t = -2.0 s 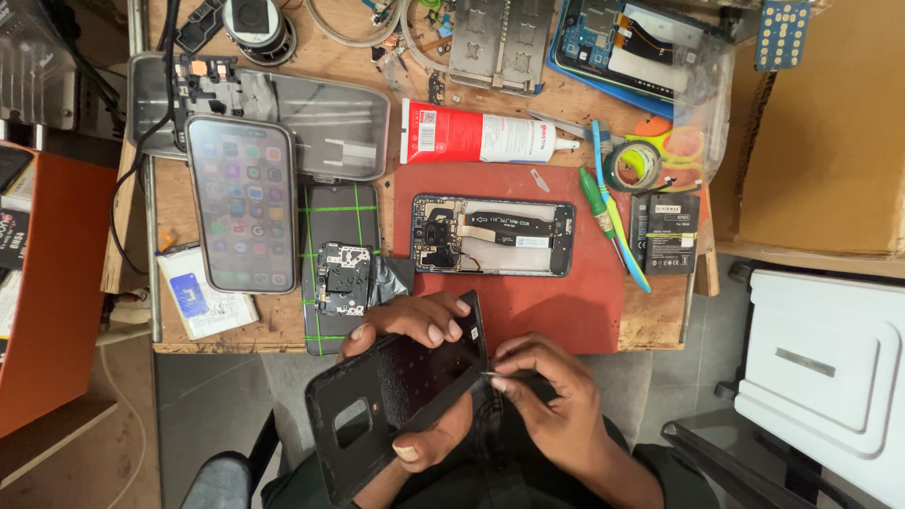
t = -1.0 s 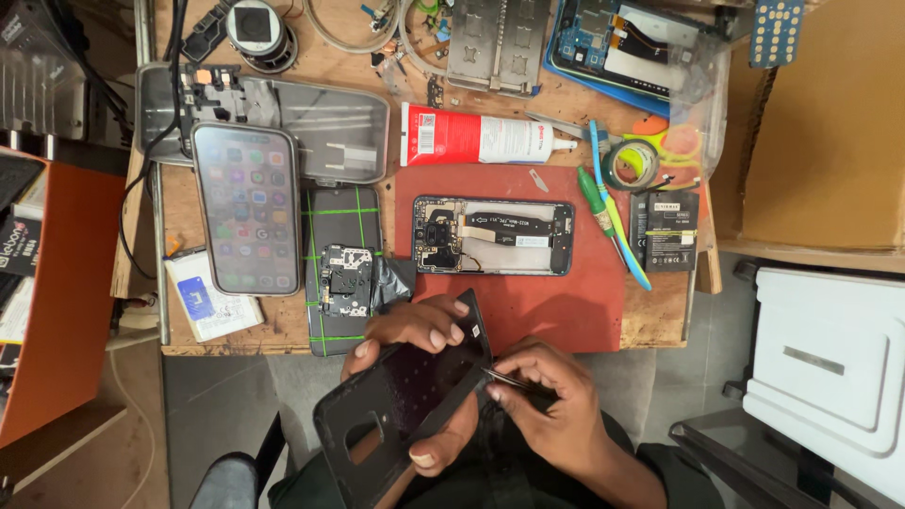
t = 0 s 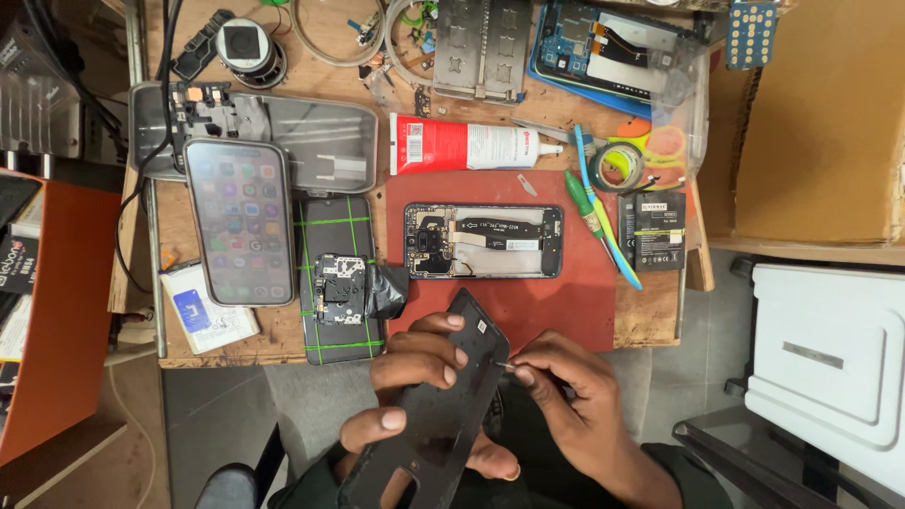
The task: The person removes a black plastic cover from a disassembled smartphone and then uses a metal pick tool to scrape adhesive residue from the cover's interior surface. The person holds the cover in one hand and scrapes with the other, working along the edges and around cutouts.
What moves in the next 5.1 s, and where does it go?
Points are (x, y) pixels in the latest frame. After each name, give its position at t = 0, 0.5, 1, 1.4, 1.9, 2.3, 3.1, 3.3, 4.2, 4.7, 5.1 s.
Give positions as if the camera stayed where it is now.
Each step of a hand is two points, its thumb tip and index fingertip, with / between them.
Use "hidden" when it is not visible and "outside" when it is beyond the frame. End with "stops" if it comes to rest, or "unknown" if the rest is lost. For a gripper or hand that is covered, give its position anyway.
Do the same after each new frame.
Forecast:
black plastic phone back cover: (431, 417) (446, 418) (451, 419) (451, 418) (456, 419) (453, 419) (465, 418) (465, 419) (460, 414) stops
thin metal pick tool: (532, 373) (541, 370) (528, 374) (526, 370) (528, 371) (557, 352) (532, 380) (534, 373) (531, 373) stops
left hand: (523, 476)/(398, 416) (535, 479)/(411, 430) (540, 476)/(419, 433) (539, 480)/(423, 441) (540, 478)/(427, 434) (546, 479)/(424, 437) (560, 478)/(442, 447) (561, 479)/(440, 447) (556, 469)/(437, 436) (556, 460)/(437, 436) (554, 458)/(439, 434)
right hand: (521, 369)/(514, 365) (522, 375)/(535, 364) (509, 390)/(518, 362) (531, 373)/(512, 358) (525, 369)/(518, 366) (542, 356)/(539, 339) (515, 379)/(519, 357) (527, 372)/(523, 366) (516, 377)/(521, 367) stops

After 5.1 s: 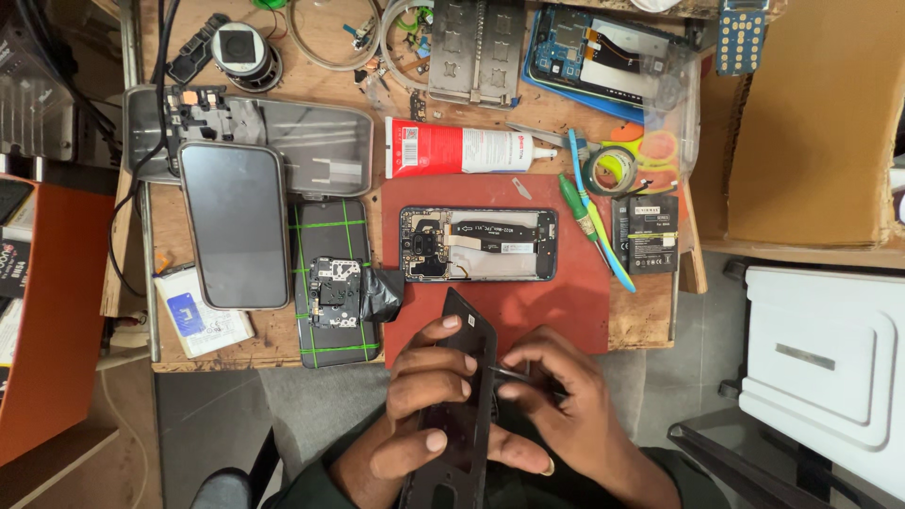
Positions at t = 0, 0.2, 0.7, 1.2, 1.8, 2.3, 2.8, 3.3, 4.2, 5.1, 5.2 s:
black plastic phone back cover: (458, 416) (458, 415) (461, 418) (461, 417) (458, 415) (460, 413) (457, 412) (458, 411) (457, 410) (423, 409) (420, 409)
thin metal pick tool: (523, 378) (526, 369) (528, 380) (526, 374) (516, 375) (516, 378) (515, 381) (517, 381) (516, 383) (496, 402) (492, 398)
left hand: (552, 461)/(437, 438) (554, 459)/(435, 437) (556, 465)/(443, 438) (556, 465)/(442, 440) (548, 467)/(444, 433) (545, 462)/(438, 434) (538, 458)/(433, 433) (523, 428)/(441, 427) (505, 409)/(442, 419) (329, 470)/(418, 405) (320, 474)/(417, 407)
right hand: (513, 382)/(515, 365) (521, 374)/(517, 363) (518, 382)/(522, 373) (517, 381)/(516, 370) (521, 376)/(509, 367) (513, 375)/(507, 370) (522, 378)/(504, 368) (516, 379)/(507, 371) (515, 384)/(507, 376) (470, 412)/(482, 390) (483, 404)/(484, 395)

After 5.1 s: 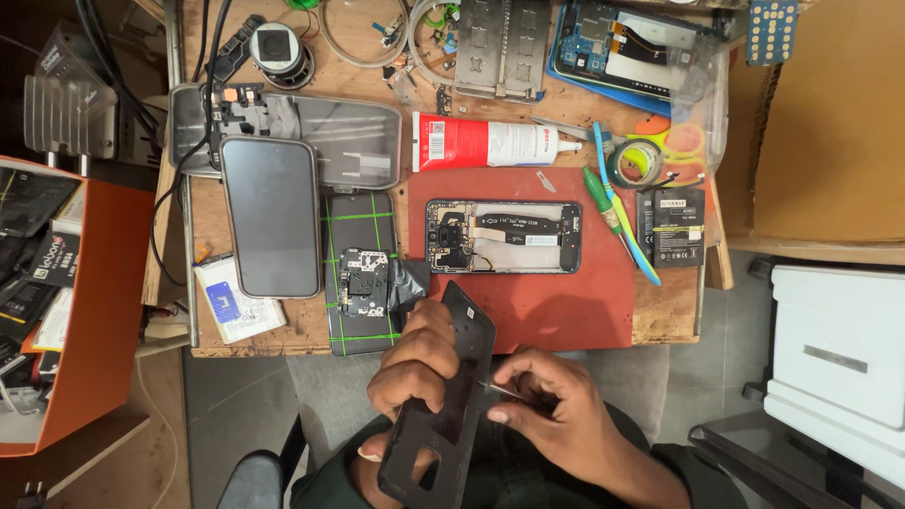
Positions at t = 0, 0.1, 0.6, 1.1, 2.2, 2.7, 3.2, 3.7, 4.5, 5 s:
thin metal pick tool: (515, 396) (511, 391) (507, 382) (510, 382) (506, 384) (503, 383) (502, 385) (504, 390) (497, 387) (494, 394)
left hand: (354, 452)/(439, 394) (346, 455)/(438, 396) (354, 466)/(437, 398) (373, 474)/(444, 400) (366, 453)/(439, 391) (367, 451)/(439, 389) (373, 450)/(438, 383) (371, 444)/(439, 380) (380, 437)/(440, 377) (379, 441)/(437, 380)
right hand: (490, 406)/(501, 383) (502, 397)/(503, 389) (497, 390)/(501, 381) (502, 395)/(505, 381) (494, 391)/(497, 380) (491, 392)/(495, 381) (490, 394)/(494, 383) (492, 397)/(494, 386) (496, 385)/(486, 389) (492, 389)/(486, 393)

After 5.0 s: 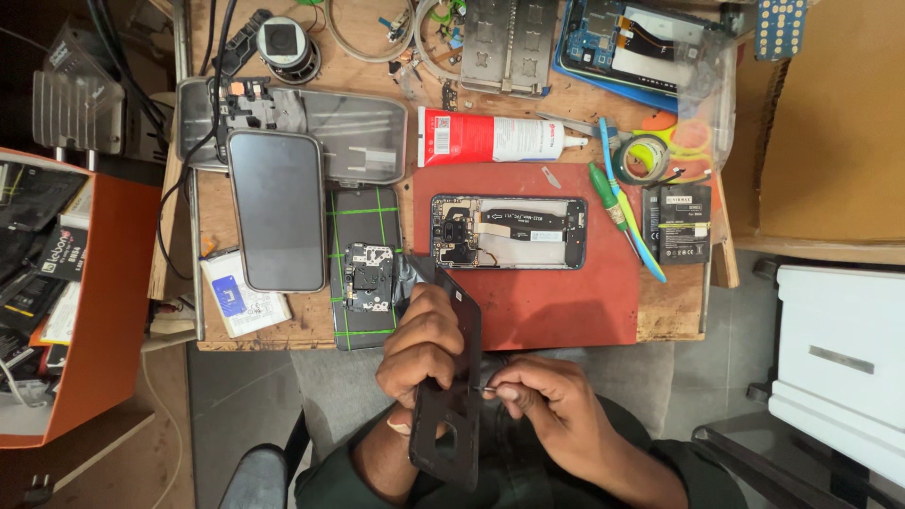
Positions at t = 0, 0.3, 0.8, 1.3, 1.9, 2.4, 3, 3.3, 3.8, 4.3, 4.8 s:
thin metal pick tool: (499, 390) (503, 389) (507, 392) (504, 394) (496, 400) (499, 397) (497, 398) (500, 400) (505, 406) (510, 415) (495, 410)
left hand: (386, 434)/(443, 376) (390, 435)/(444, 375) (392, 438)/(445, 377) (412, 434)/(448, 375) (394, 434)/(445, 377) (388, 429)/(444, 374) (387, 425)/(441, 368) (389, 421)/(440, 369) (390, 429)/(441, 372) (386, 430)/(441, 373) (398, 423)/(445, 367)
right hand: (496, 385)/(491, 390) (495, 394)/(499, 387) (488, 401)/(494, 392) (493, 400)/(498, 391) (488, 400)/(488, 406) (498, 396)/(495, 394) (499, 394)/(493, 394) (498, 408)/(502, 394) (489, 416)/(504, 403) (490, 430)/(502, 412) (496, 404)/(492, 415)

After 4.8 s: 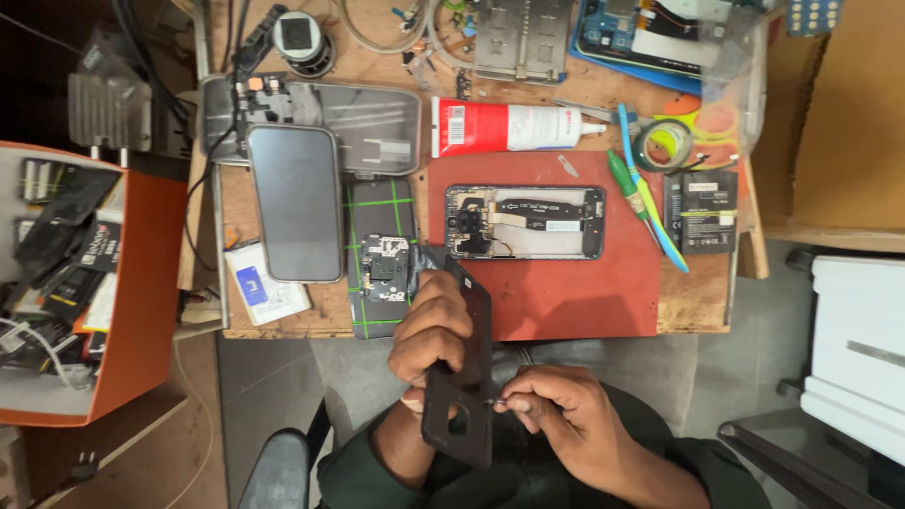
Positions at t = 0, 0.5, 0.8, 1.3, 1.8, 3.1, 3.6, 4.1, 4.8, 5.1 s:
right hand: (510, 395)/(507, 406) (503, 404)/(505, 392) (504, 404)/(498, 395) (509, 405)/(511, 394) (505, 411)/(513, 397) (506, 417)/(515, 403) (516, 400)/(511, 405) (507, 409)/(513, 398) (507, 416)/(520, 402) (512, 395)/(508, 395)

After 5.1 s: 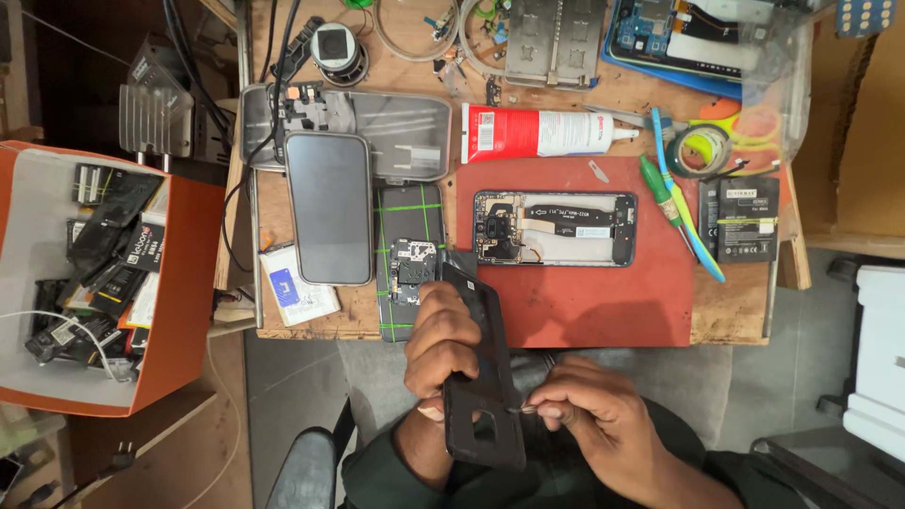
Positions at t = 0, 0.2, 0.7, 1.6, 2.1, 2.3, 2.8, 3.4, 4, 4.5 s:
right hand: (539, 402)/(535, 401) (543, 420)/(538, 405) (539, 430)/(545, 423) (528, 438)/(540, 421) (534, 416)/(530, 425) (532, 442)/(535, 426) (533, 418)/(531, 414) (532, 420)/(531, 413) (534, 426)/(537, 419) (533, 427)/(538, 419)

